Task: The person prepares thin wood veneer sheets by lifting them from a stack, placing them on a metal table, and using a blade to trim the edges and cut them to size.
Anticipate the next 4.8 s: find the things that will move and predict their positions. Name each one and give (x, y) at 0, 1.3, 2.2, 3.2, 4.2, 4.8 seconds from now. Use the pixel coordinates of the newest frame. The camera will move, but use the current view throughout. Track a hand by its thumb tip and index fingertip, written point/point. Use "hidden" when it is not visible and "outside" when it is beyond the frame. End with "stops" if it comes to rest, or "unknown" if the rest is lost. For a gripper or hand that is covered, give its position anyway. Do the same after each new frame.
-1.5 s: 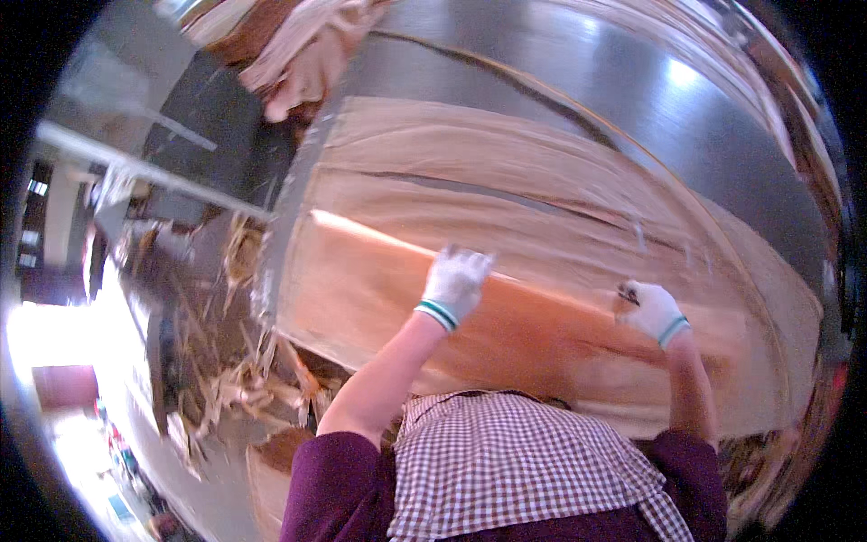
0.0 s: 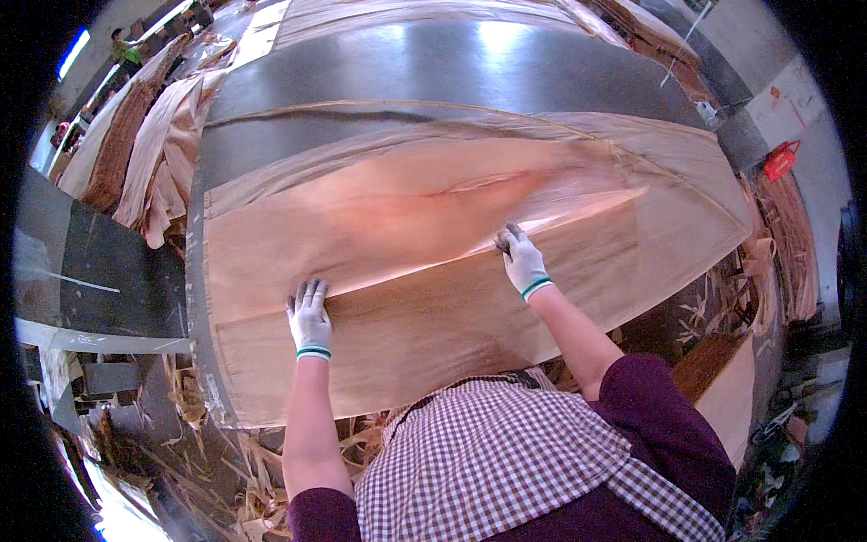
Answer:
small dark knife: (503, 244) (505, 279) (257, 229) (310, 216) (238, 308) (323, 268)
reddish veneer sheet: (406, 224) (400, 251) (303, 269) stops
left hand: (317, 305)/(322, 285) (313, 334)/(314, 314) (245, 255)/(228, 248) (307, 237)/(287, 221) (244, 331)/(231, 326) (235, 339)/(228, 331)
right hand: (506, 248)/(502, 235) (509, 282)/(506, 273) (264, 231)/(271, 227) (331, 218)/(333, 218) (247, 307)/(252, 300) (337, 267)/(339, 263)

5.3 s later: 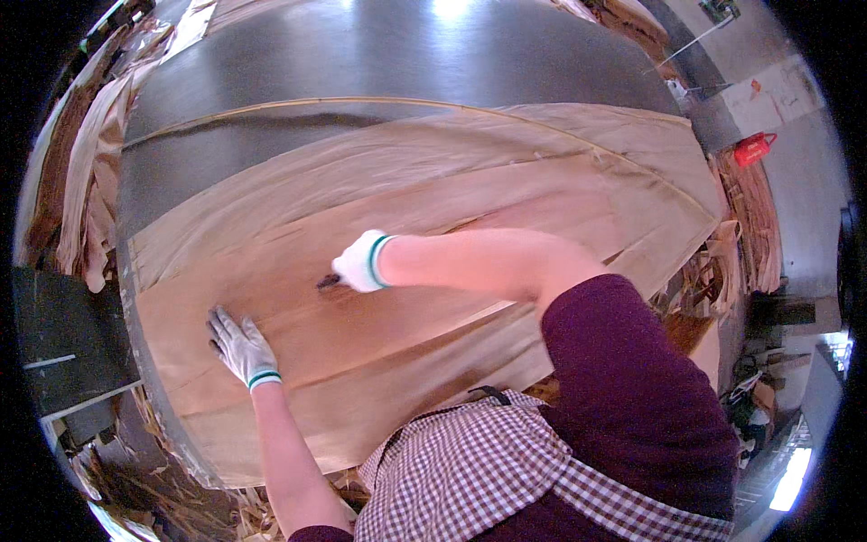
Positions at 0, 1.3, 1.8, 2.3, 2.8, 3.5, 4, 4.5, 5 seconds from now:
small dark knife: (329, 282) (506, 201) (489, 277) (543, 315) (347, 508) (240, 470) (236, 378) (248, 388) (244, 373)
reddish veneer sheet: (386, 291) (395, 291) (277, 265) (227, 295) stops
long reddish veneer offcut: hidden hidden (403, 310) (383, 364) (326, 464) (122, 443) (109, 358) (145, 334) (147, 332)
left hand: (244, 319)/(216, 309) (239, 318)/(213, 310) (233, 317)/(229, 305) (255, 292)/(230, 289) (305, 464)/(320, 396) (119, 464)/(110, 448) (92, 354)/(87, 340) (174, 264)/(180, 254) (127, 363)/(120, 345)
right hand: (353, 280)/(355, 273) (513, 208)/(508, 199) (502, 290)/(494, 255) (551, 316)/(539, 305) (365, 501)/(349, 502) (252, 471)/(229, 470) (253, 387)/(234, 371) (258, 397)/(242, 378) (259, 383)/(240, 370)

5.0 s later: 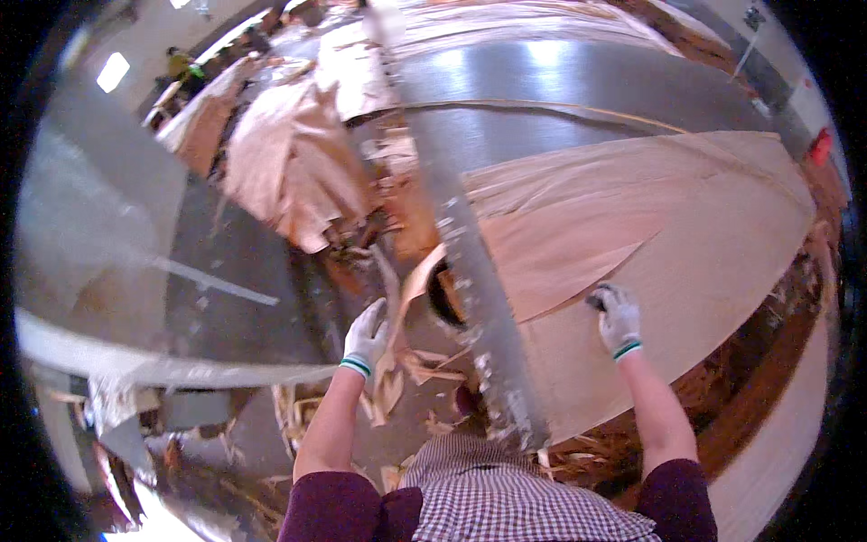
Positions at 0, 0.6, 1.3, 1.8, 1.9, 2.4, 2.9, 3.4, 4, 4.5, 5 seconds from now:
small dark knife: (595, 302) (377, 341) (331, 407) (378, 392) (391, 399) (463, 444) (530, 477) (585, 498) (724, 364) (742, 262) (716, 214)
white tape strip: hidden hidden (354, 463) (389, 436) (385, 386) (455, 454) (501, 491) (570, 474) (709, 405) (737, 302) (719, 267)
left hand: (380, 319)/(375, 297) (270, 268)/(265, 245) (265, 421)/(282, 414) (384, 399)/(380, 368) (395, 402)/(393, 367) (430, 313)/(447, 288) (432, 330)/(440, 312) (544, 496)/(552, 480) (705, 391)/(705, 393) (682, 260)/(680, 257) (620, 190)/(618, 177)
right hand: (607, 311)/(599, 295) (372, 332)/(373, 295) (328, 431)/(321, 397) (384, 399)/(384, 387) (398, 409)/(399, 401) (450, 330)/(458, 330) outside (582, 506)/(581, 495) (719, 376)/(716, 365) (740, 261)/(735, 263) (711, 216)/(709, 219)

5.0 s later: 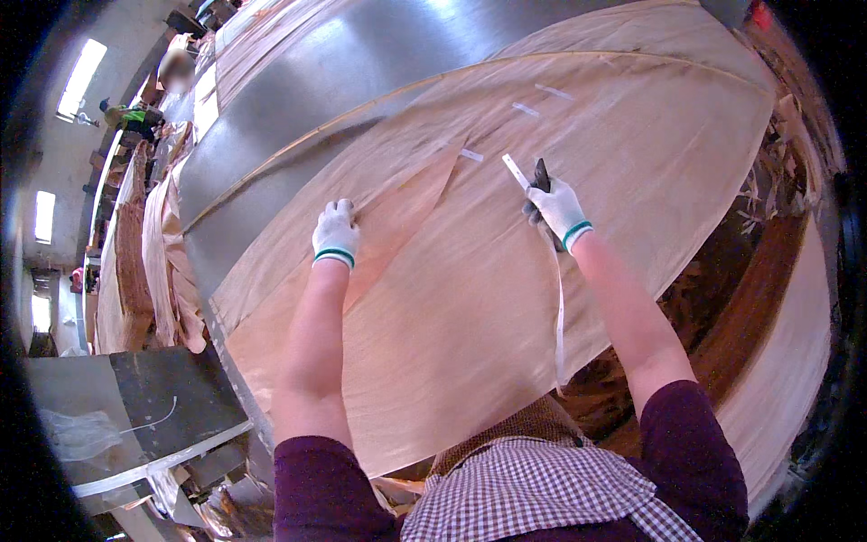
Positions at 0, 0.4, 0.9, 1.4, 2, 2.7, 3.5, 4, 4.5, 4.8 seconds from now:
small dark knife: (542, 180) (549, 181) (475, 158) (440, 180) (434, 244) (334, 401) (272, 336) (252, 326) (313, 433) (320, 431)
white tape strip: (557, 271) (561, 266) (520, 269) (485, 265) (443, 284) (359, 444) (306, 394) (300, 388) (281, 393) (295, 409)
thin veneer sliver: hidden (316, 198) (288, 240) stops
left hand: (354, 226)/(348, 210) (305, 205)/(307, 197) (448, 162)/(440, 145) (400, 194)/(382, 170) (409, 249)/(402, 228) (292, 340)/(291, 332) (230, 327)/(230, 324) (246, 337)/(225, 323) (249, 337)/(241, 321) (291, 393)/(278, 372)
right hand: (530, 189)/(529, 194) (532, 190)/(528, 192) (462, 166)/(463, 175) (416, 190)/(420, 196) (426, 248)/(428, 256) (327, 412)/(334, 412) (267, 344)/(271, 343) (241, 331)/(247, 337) (303, 436)/(306, 438) (309, 437)/(312, 439)

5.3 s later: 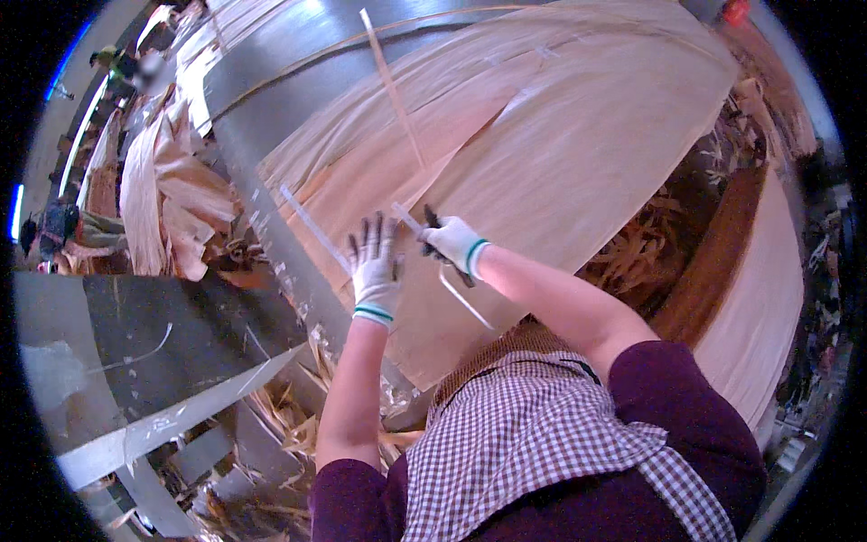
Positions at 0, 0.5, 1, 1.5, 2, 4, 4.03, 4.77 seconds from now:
small dark knife: (435, 225) (481, 173) (402, 143) (405, 131) (473, 91) (698, 278) (697, 274) (704, 243)
white tape strip: (444, 275) (458, 159) (373, 134) (399, 129) (465, 99) hidden hidden hidden
left hand: (397, 258)/(382, 225) (449, 198)/(448, 166) (373, 160)/(339, 130) (372, 162)/(366, 142) (433, 126)/(429, 106) (473, 162)/(448, 143) (470, 164)/(446, 144) (592, 95)/(576, 73)
right hand: (417, 237)/(419, 242) (464, 170)/(464, 180) (385, 139)/(391, 146) (405, 131)/(418, 126) (467, 99)/(474, 104) (698, 274)/(694, 284) (697, 271)/(694, 281) (705, 245)/(704, 251)

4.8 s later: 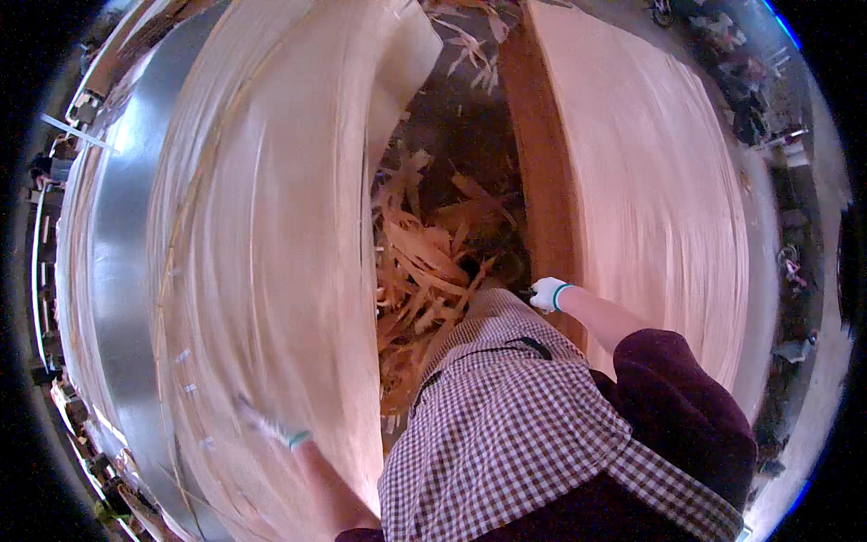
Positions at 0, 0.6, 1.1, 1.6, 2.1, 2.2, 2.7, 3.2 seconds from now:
small dark knife: (530, 291) (571, 185) (512, 80) (500, 34) outside outside outside outside
left hand: (262, 399)/(235, 401) (255, 254)/(236, 276) (260, 307)/(233, 313) (304, 20)/(282, 11) (313, 10)/(295, 20) (312, 10)/(294, 19) (305, 24)/(286, 33) outside
right hand: (531, 300)/(538, 298) (571, 189)/(577, 196) (508, 81)/(515, 88) (498, 33)/(503, 40) outside outside outside outside

